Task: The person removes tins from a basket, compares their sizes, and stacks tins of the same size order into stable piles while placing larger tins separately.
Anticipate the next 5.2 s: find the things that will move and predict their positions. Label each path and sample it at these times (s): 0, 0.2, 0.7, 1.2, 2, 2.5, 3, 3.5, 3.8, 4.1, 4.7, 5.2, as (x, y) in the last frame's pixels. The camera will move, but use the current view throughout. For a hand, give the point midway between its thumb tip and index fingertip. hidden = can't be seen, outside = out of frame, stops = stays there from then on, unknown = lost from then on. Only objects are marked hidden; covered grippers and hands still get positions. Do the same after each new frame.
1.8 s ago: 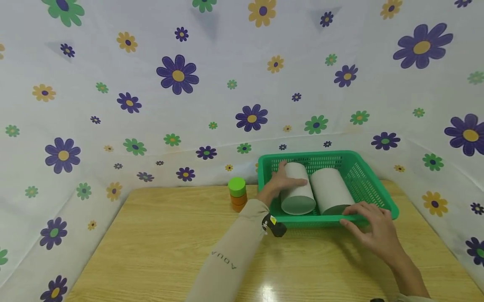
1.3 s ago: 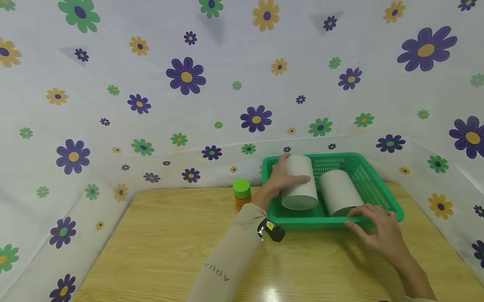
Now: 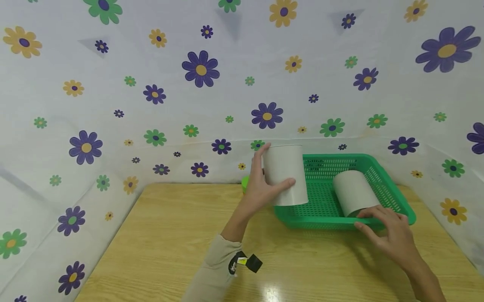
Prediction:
white tin with lid: (287, 175) (276, 175) (241, 174) (216, 176) (208, 184) (215, 188) (217, 188) stops
left hand: (281, 160) (270, 161) (235, 163) (212, 168) (206, 176) (214, 183) (216, 188) (217, 186) (218, 186) (218, 186) (217, 176) (247, 177)

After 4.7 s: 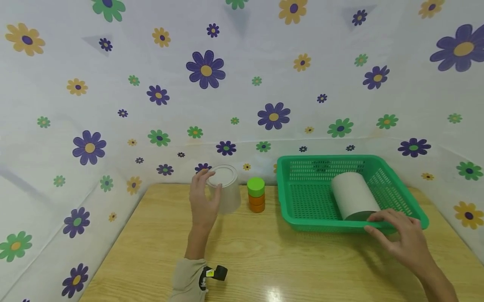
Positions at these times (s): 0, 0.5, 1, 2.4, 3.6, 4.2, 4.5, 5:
white tin with dark base: (355, 196) (355, 196) (355, 196) (358, 193) (367, 192) (363, 191) (360, 187) (349, 173)
left hand: (221, 177) (253, 178) (298, 179) (347, 178) (358, 180) (356, 179) (353, 171) (342, 159)

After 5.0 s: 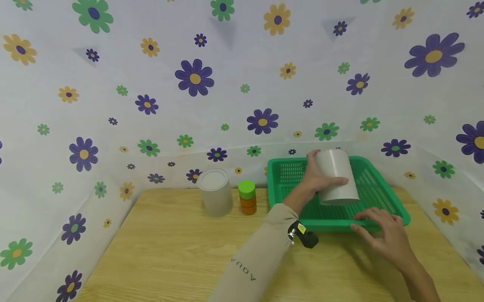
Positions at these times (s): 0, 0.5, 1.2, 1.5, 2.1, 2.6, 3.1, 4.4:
white tin with dark base: (336, 177) (328, 174) (297, 191) (283, 209) (253, 228) (229, 229) (214, 229) (208, 228)
left hand: (329, 163) (322, 161) (292, 179) (275, 199) (248, 220) (226, 222) (213, 224) (207, 228)

